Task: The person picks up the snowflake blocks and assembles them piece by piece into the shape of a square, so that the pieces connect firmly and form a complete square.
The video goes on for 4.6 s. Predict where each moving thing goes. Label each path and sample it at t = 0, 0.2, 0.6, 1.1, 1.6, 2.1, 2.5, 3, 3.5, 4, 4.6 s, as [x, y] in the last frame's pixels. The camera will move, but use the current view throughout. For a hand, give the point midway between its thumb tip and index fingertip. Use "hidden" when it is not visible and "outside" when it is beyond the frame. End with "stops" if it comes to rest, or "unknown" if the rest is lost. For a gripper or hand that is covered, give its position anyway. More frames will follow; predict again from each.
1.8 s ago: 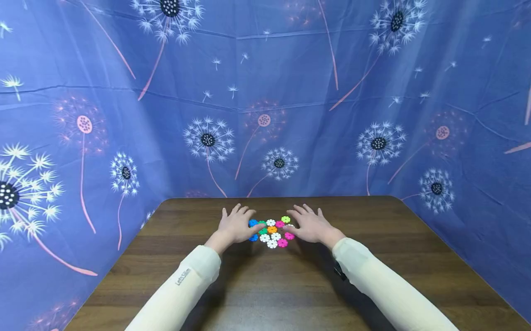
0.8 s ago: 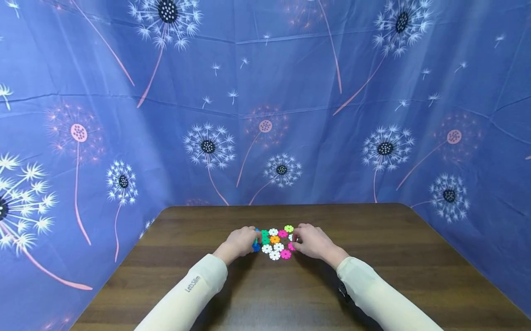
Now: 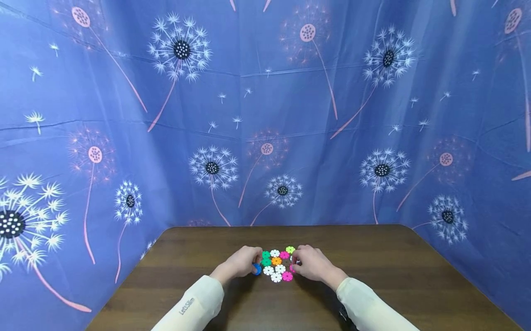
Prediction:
blue snowflake block: [257, 269] [256, 260] [255, 253] [255, 250] [257, 250] [267, 252] [269, 252] [271, 254] [274, 252] [266, 249] [267, 253]
pink snowflake block: [287, 276] [287, 276] [286, 276] [287, 274] [288, 267] [280, 261] [278, 259] [278, 259] [279, 258] [274, 253] [275, 255]
left hand: [261, 271] [261, 263] [259, 256] [260, 254] [263, 254] [272, 256] [275, 257] [276, 258] [278, 256] [272, 254] [274, 257]
right hand: [298, 271] [296, 273] [292, 279] [293, 280] [291, 268] [283, 260] [282, 259] [282, 259] [283, 255] [297, 266] [300, 271]

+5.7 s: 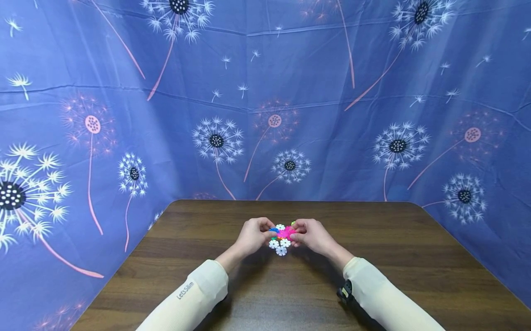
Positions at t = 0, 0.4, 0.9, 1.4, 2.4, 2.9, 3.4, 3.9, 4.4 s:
pink snowflake block: [290, 233] [290, 234] [289, 236] [285, 237] [270, 238] [270, 241] [271, 242] [274, 243] [276, 243]
white snowflake block: hidden hidden hidden hidden [299, 234] [300, 242] [292, 244] [284, 242] [284, 244]
left hand: [281, 235] [281, 235] [282, 238] [288, 238] [272, 240] [273, 242] [275, 243] [278, 243] [281, 243]
right hand: [295, 237] [293, 238] [294, 241] [288, 241] [303, 239] [304, 246] [296, 246] [289, 243] [289, 245]

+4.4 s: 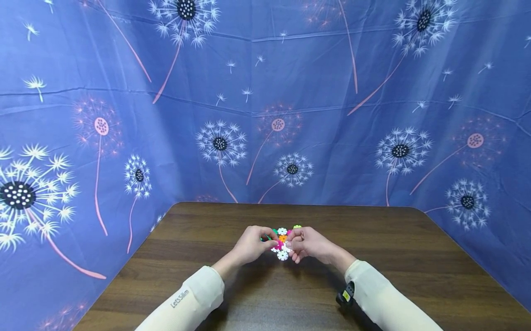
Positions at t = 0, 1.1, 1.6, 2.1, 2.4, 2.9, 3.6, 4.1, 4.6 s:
yellow-green snowflake block: [297, 227] [297, 227] [297, 227] [297, 227] [298, 230] [304, 244] [298, 247] [288, 243] [286, 241]
right hand: [291, 248] [290, 249] [297, 239] [309, 233] [308, 237] [308, 247] [301, 251] [293, 247] [291, 248]

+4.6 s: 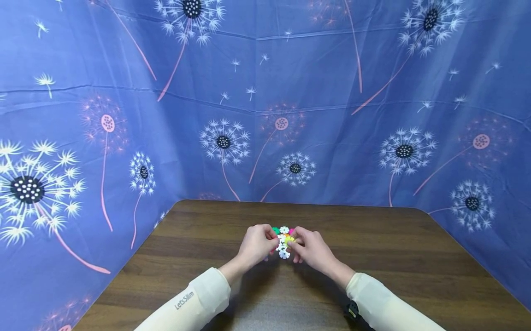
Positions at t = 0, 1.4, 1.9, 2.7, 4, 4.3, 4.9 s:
blue snowflake block: hidden hidden [283, 265] [272, 274] [272, 279] [276, 280] [277, 280]
pink snowflake block: hidden hidden [283, 255] [268, 264] [270, 269] [273, 269] [275, 269]
yellow-green snowflake block: [289, 240] [290, 237] [288, 239] [275, 248] [277, 252] [280, 252] [282, 250]
left hand: [281, 244] [285, 242] [285, 237] [279, 249] [282, 254] [285, 254] [287, 253]
right hand: [293, 247] [293, 244] [293, 246] [291, 259] [297, 262] [296, 254] [294, 252]

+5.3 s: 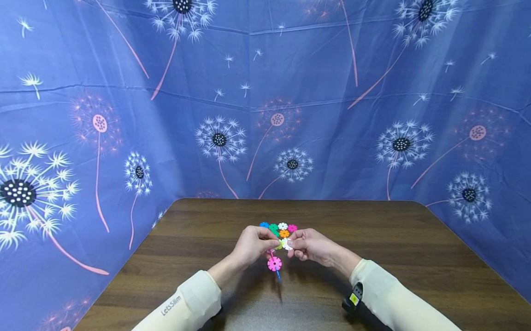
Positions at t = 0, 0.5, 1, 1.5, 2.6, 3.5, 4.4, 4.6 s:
blue snowflake block: [278, 275] [280, 274] [282, 278] [266, 273] [262, 277] stops
pink snowflake block: [275, 264] [276, 263] [276, 268] [263, 262] [260, 266] stops
white snowflake block: [286, 244] [286, 243] [285, 244] [279, 242] [276, 245] [278, 245] [278, 251] [278, 251]
white snowflake block: [285, 241] [285, 241] [285, 241] [285, 241] [293, 257] [287, 245] [286, 251] [286, 250]
right hand: [293, 247] [292, 246] [287, 245] [289, 241] [299, 260] [291, 250] stops

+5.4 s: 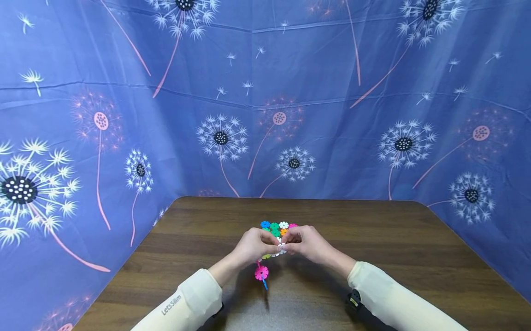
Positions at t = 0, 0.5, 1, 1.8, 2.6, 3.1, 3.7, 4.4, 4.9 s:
blue snowflake block: [265, 284] [262, 283] [262, 285] [265, 285] [265, 286] [262, 286] [256, 286] [286, 303] [292, 317]
pink snowflake block: [261, 273] [258, 273] [257, 275] [260, 274] [262, 275] [260, 275] [255, 274] [278, 293] [281, 309]
pink snowflake block: [259, 265] [254, 264] [254, 267] [257, 266] [258, 266] [258, 266] [264, 275] [271, 285] [272, 301]
white snowflake block: hidden hidden hidden hidden hidden hidden hidden [266, 276] [264, 294]
yellow-green snowflake block: [266, 257] [262, 256] [262, 258] [264, 257] [266, 258] [265, 257] [269, 263] [272, 269] [270, 285]
white snowflake block: [275, 252] [271, 252] [271, 254] [273, 254] [275, 254] [275, 255] [274, 257] [280, 265] [275, 275]
white snowflake block: [282, 248] [278, 248] [278, 250] [281, 249] [283, 249] [283, 249] [284, 253] [286, 257] [281, 265]
gray-brown snowflake block: hidden [295, 236] [295, 236] [303, 263] [294, 249] [292, 249] [293, 255] [291, 253] [286, 259]
left hand: [286, 252] [280, 251] [281, 253] [283, 252] [286, 253] [286, 253] [287, 256] [291, 261] [287, 257]
right hand: [287, 250] [300, 239] [301, 242] [308, 263] [297, 247] [296, 247] [295, 253] [292, 249] [286, 252]

